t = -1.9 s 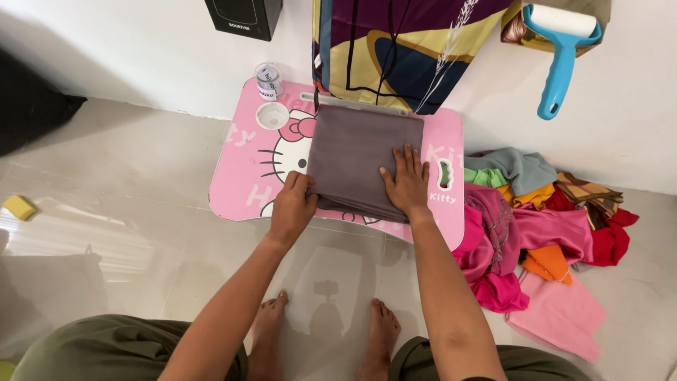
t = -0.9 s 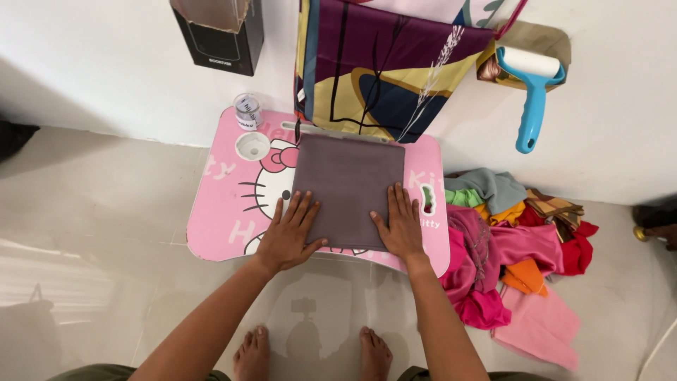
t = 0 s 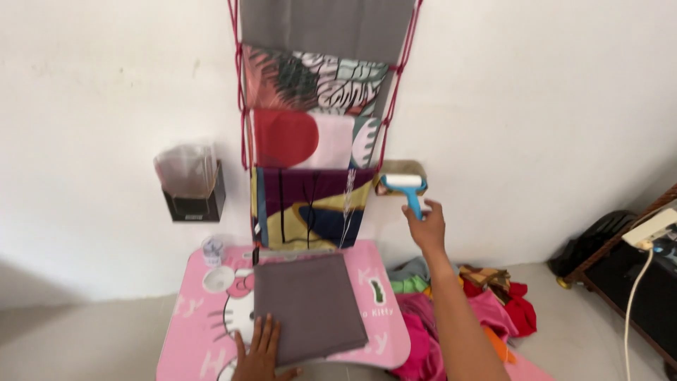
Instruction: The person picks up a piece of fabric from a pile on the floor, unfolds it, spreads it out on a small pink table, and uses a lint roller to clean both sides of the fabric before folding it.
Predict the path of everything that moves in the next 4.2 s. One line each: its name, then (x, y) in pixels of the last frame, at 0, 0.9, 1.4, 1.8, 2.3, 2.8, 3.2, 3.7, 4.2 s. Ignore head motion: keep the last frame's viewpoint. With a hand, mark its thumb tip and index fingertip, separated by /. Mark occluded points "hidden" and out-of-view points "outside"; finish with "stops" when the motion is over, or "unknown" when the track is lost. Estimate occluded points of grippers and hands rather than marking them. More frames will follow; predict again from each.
folded mauve-grey fabric: (308, 306) (295, 301) (292, 306) (290, 299) (294, 305) (291, 298) (291, 308) (303, 305) (300, 305)
blue lint roller: (408, 193) (294, 333) (366, 342) (333, 292) (303, 301) (288, 323) (256, 270) (312, 269) (312, 286)
left hand: (294, 361)/(278, 320) outside/(256, 364) outside/(272, 374) outside/(276, 380) outside/(284, 373) outside/(282, 376) outside outside/(269, 365) outside/(265, 364)
right hand: (411, 207)/(424, 201) (309, 340)/(302, 325) (370, 359)/(366, 340) (332, 303)/(335, 290) (309, 299)/(299, 292) (289, 330)/(289, 316) (259, 276)/(261, 268) (318, 266)/(315, 258) (322, 290)/(319, 278)

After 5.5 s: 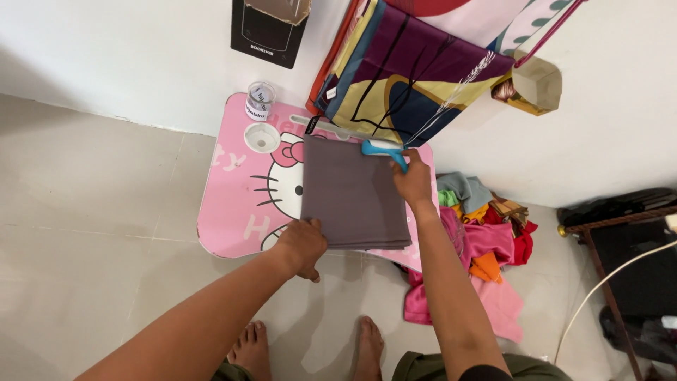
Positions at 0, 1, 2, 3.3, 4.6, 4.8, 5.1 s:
blue lint roller: (389, 152) (372, 227) (419, 247) (349, 158) (346, 229) (355, 238) (402, 227)
left hand: (316, 279)/(308, 251) (311, 266)/(302, 253) (315, 269)/(308, 254) (316, 274)/(314, 264) (303, 294)/(311, 287) (303, 303)/(304, 289) (311, 290)/(312, 270)
right hand: (394, 164)/(401, 155) (378, 246)/(382, 229) (434, 257)/(432, 241) (350, 173)/(357, 163) (353, 249)/(355, 232) (367, 260)/(367, 239) (425, 238)/(422, 221)

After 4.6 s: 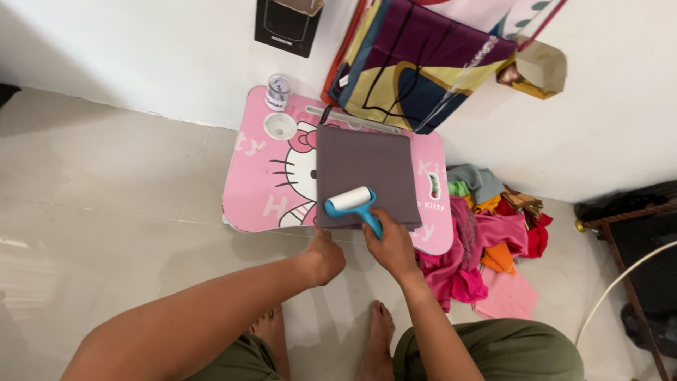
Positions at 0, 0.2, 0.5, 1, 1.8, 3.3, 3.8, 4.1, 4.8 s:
folded mauve-grey fabric: (366, 176) (372, 185) (372, 185) (376, 185) (370, 186) (357, 194) stops
blue lint roller: (359, 208) (367, 217) (410, 205) (566, 79) (539, 96) stops
left hand: (318, 270)/(326, 264) (318, 279)/(320, 267) (325, 267)/(327, 249) (312, 236)/(348, 209) (315, 237)/(332, 220) (320, 188)/(311, 182) (323, 197)/(306, 183) (322, 198)/(305, 187) (333, 208)/(326, 180)
right hand: (365, 226)/(368, 211) (378, 237)/(378, 218) (433, 215)/(430, 200) (563, 95)/(575, 87) (342, 248)/(340, 203) (398, 179)/(400, 181) (398, 183)/(400, 182) (397, 179)/(399, 176) (372, 187)/(379, 167)

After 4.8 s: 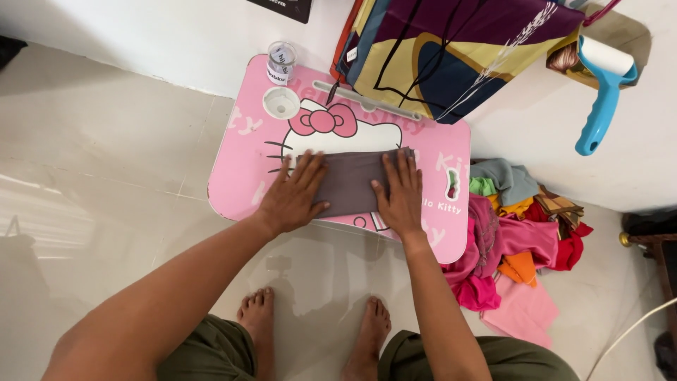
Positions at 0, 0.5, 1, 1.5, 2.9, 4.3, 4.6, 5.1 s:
folded mauve-grey fabric: (353, 183) (357, 165) (384, 171) (392, 180) (365, 167) (362, 172) (368, 171) (371, 174)
blue lint roller: (607, 85) (607, 85) (607, 85) (639, 73) (403, 213) (376, 157) (371, 237) (401, 181)
left hand: (327, 202)/(323, 168) (337, 196)/(314, 161) (369, 235)/(351, 205) (356, 277)/(371, 227) (322, 271)/(357, 237) (314, 261)/(348, 242) (316, 278)/(349, 262) (321, 257)/(346, 241)
right hand: (376, 181)/(387, 157) (402, 164)/(422, 148) (574, 189)/(557, 182) (614, 109)/(647, 93) (407, 238)/(417, 220) (378, 178)/(387, 162) (374, 262)/(385, 241) (399, 202)/(411, 187)

